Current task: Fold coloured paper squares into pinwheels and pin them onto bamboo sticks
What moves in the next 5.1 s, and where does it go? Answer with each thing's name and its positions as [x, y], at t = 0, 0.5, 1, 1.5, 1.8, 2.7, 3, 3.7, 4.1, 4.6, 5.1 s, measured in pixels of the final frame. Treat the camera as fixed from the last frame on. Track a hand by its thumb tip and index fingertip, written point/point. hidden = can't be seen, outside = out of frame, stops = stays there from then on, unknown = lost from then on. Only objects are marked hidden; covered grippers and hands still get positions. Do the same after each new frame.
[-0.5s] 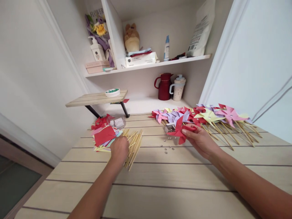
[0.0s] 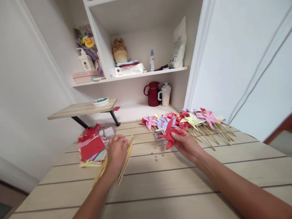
red paper pinwheel: [170, 134] [168, 135] [170, 150] [170, 151] [170, 150] [174, 147] stops
bamboo stick: [130, 142] [143, 133] [157, 142] [156, 144] [157, 145] [161, 146] [161, 146] [161, 145] [160, 147] stops
left hand: [128, 142]/[130, 145] [145, 139]/[147, 137] [154, 150]/[157, 148] [153, 153]/[154, 147] [152, 153]/[154, 148] [153, 156]/[156, 151] [152, 156]/[157, 150] [149, 154]/[155, 146] [148, 153]/[153, 148] [148, 154]/[154, 150] [147, 155]/[152, 149]
right hand: [172, 134]/[172, 130] [171, 135]/[174, 134] [173, 148]/[169, 148] [174, 149]/[168, 149] [173, 149]/[168, 147] [176, 144]/[170, 143] [176, 145]/[171, 144] [175, 145]/[179, 137] [175, 146]/[176, 142] [176, 143]/[177, 142] [176, 145]/[176, 140]

